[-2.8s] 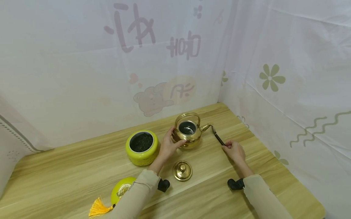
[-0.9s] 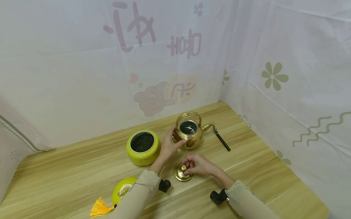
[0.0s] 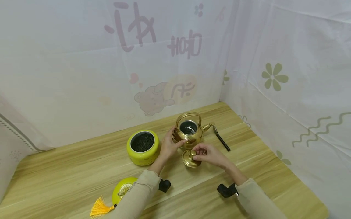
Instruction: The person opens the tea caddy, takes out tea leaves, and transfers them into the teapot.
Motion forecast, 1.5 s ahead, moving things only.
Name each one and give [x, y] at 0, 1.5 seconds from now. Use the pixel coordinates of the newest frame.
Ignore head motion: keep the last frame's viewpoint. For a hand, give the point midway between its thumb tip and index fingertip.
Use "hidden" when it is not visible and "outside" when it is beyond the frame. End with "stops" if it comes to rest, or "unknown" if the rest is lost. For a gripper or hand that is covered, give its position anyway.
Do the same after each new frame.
gold teapot lid: [192, 158] [188, 128]
right hand: [189, 156] [185, 124]

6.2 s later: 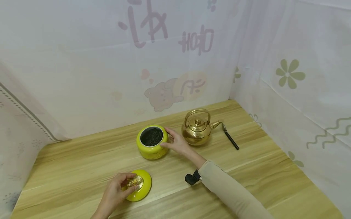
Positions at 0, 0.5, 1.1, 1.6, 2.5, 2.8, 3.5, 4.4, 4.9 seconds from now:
yellow caddy lid with tassel: [137, 185] [138, 184] [137, 185] [136, 182] [143, 141] [148, 137] [151, 135] stops
left hand: [133, 183] [133, 185] [132, 185] [130, 181] [136, 139] [140, 135] [144, 133] stops

